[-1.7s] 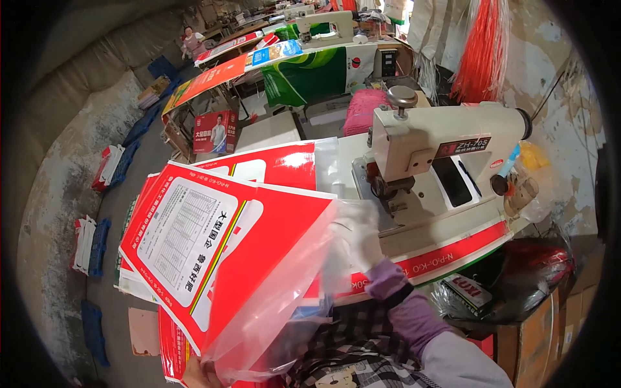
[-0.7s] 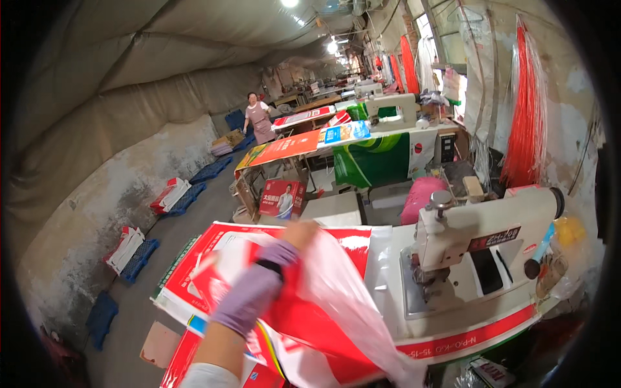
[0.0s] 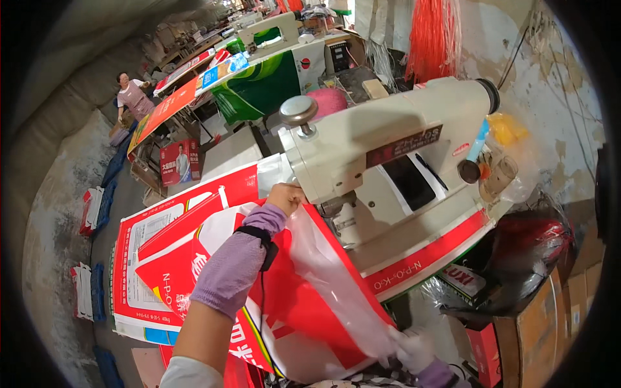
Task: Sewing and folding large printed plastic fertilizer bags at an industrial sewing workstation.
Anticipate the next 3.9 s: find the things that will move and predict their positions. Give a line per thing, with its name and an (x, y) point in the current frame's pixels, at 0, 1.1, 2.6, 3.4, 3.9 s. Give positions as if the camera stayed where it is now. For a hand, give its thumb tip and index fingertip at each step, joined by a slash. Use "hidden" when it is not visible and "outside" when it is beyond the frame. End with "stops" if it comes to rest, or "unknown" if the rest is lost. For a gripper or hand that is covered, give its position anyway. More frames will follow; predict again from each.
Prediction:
red and white fertilizer bag: (267, 291) (224, 281) (246, 246) (241, 264) (258, 236)
left hand: (293, 202)/(301, 201) (289, 370)/(290, 367) (288, 266)/(281, 252) (338, 362)/(331, 337) (294, 306)/(278, 285)
right hand: (397, 338)/(393, 325) (332, 266)/(325, 259) (337, 284)/(336, 254) (342, 329)/(341, 305) (322, 289)/(331, 255)

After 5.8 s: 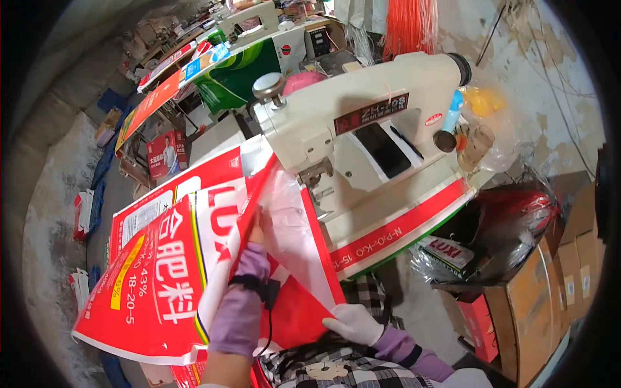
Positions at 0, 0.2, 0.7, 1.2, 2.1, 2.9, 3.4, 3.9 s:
red and white fertilizer bag: (204, 267) (213, 259) (206, 280) (219, 240) (163, 312) (206, 353) (178, 365) (178, 365)
red and white fertilizer bag: (165, 199) (165, 199) (165, 199) (165, 199) (165, 199) (165, 199) (163, 251) (155, 253)
left hand: (282, 213)/(274, 196) (292, 218)/(290, 197) (316, 225)/(307, 202) (188, 332)/(171, 311) outside outside (282, 265)/(271, 260) (271, 270)/(270, 268)
right hand: (324, 326)/(336, 325) (323, 332)/(336, 333) (326, 331)/(340, 332) (331, 273)/(332, 272) (234, 265)/(215, 248) (260, 319)/(247, 312) (307, 322)/(295, 314) (271, 255)/(272, 258)

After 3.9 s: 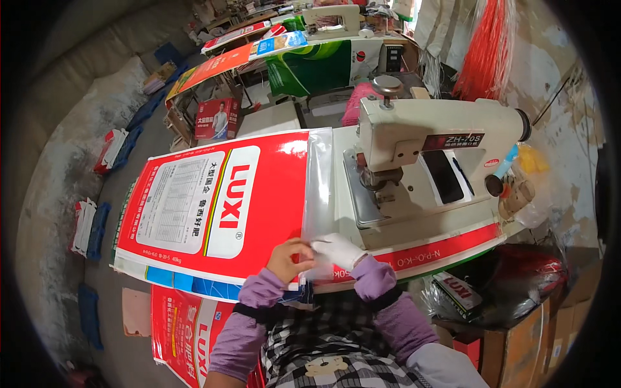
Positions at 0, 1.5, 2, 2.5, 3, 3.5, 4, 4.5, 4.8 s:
red and white fertilizer bag: (218, 204) (186, 202) (198, 237) (194, 241) (165, 228) (313, 227) (335, 211) (320, 207) (366, 239)
left hand: (307, 258)/(307, 255) (269, 249)/(262, 249) (208, 350)/(210, 345) (193, 346)/(193, 345) (134, 172)/(136, 167) (337, 182)/(345, 181) (338, 198)/(340, 187) (306, 325)/(304, 320) (334, 317)/(345, 303)
right hand: (311, 243)/(308, 246) (274, 254)/(272, 252) (318, 214)/(336, 195) (322, 213)/(322, 210) (254, 302)/(242, 293) (397, 327)/(392, 317) (383, 308)/(379, 294) (323, 255)/(325, 239) (352, 267)/(343, 256)

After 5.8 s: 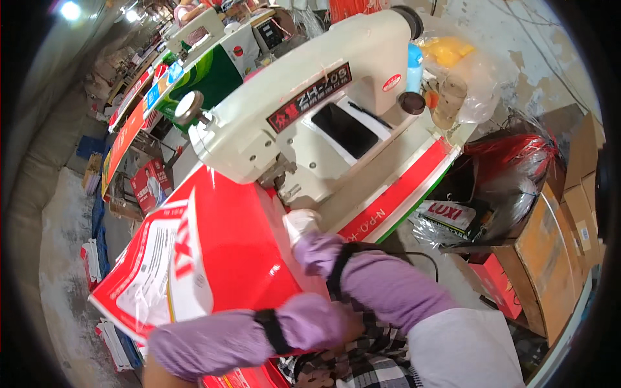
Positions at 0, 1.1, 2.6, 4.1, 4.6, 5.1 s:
red and white fertilizer bag: (209, 257) (210, 270) (187, 279) (166, 295) outside (234, 386)
left hand: (307, 336)/(311, 324) (319, 320)/(319, 313) (285, 326)/(289, 281) (182, 351)/(188, 342) outside outside
right hand: (288, 249)/(286, 244) (294, 242)/(297, 210) (308, 327)/(301, 318) (248, 352)/(250, 341) (232, 344)/(208, 345) (263, 327)/(259, 322)

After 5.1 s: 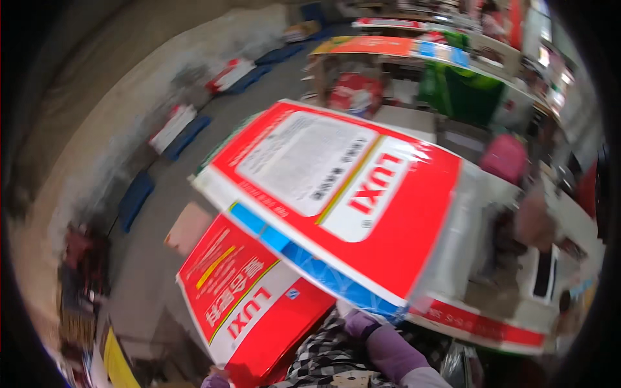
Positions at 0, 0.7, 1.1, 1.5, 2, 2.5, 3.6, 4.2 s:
red and white fertilizer bag: (330, 184) (341, 177) (339, 183) (326, 181) (332, 183) (323, 205) (296, 201) (388, 269)
left hand: (225, 367)/(209, 361) (417, 265)/(414, 264) (409, 254)/(410, 254) (416, 263)/(418, 262) (383, 258)/(381, 261) (295, 328)/(300, 325) (231, 248)/(237, 236) (465, 218)/(473, 223)
right hand: (332, 295)/(333, 288) (446, 281)/(447, 278) (425, 272)/(423, 276) (407, 283)/(412, 267) (388, 281)/(384, 275) (403, 249)/(406, 247) (427, 248)/(415, 231) (432, 381)/(442, 374)

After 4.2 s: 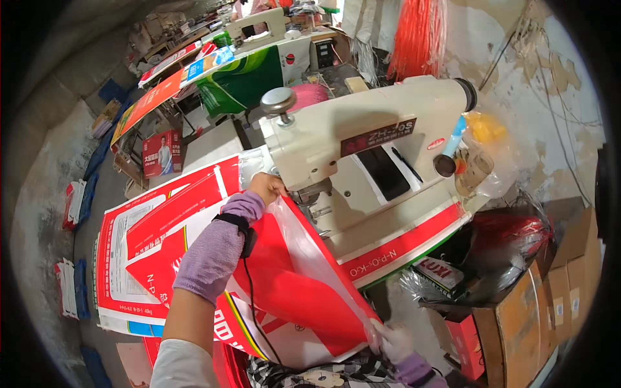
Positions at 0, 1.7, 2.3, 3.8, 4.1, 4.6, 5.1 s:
red and white fertilizer bag: (252, 281) (219, 271) (208, 223) (234, 240) (238, 215) (193, 206) (179, 264)
left hand: (273, 196)/(283, 193) (302, 357)/(303, 348) (317, 257)/(322, 240) (313, 341)/(323, 329) (191, 164)/(194, 153) (54, 185)/(62, 197) (340, 276)/(353, 257)
right hand: (375, 332)/(377, 321) (298, 298)/(311, 269) (304, 258)/(308, 231) (306, 252)/(312, 226) (301, 258)/(307, 246) (278, 301)/(272, 270) (289, 360)/(291, 349)

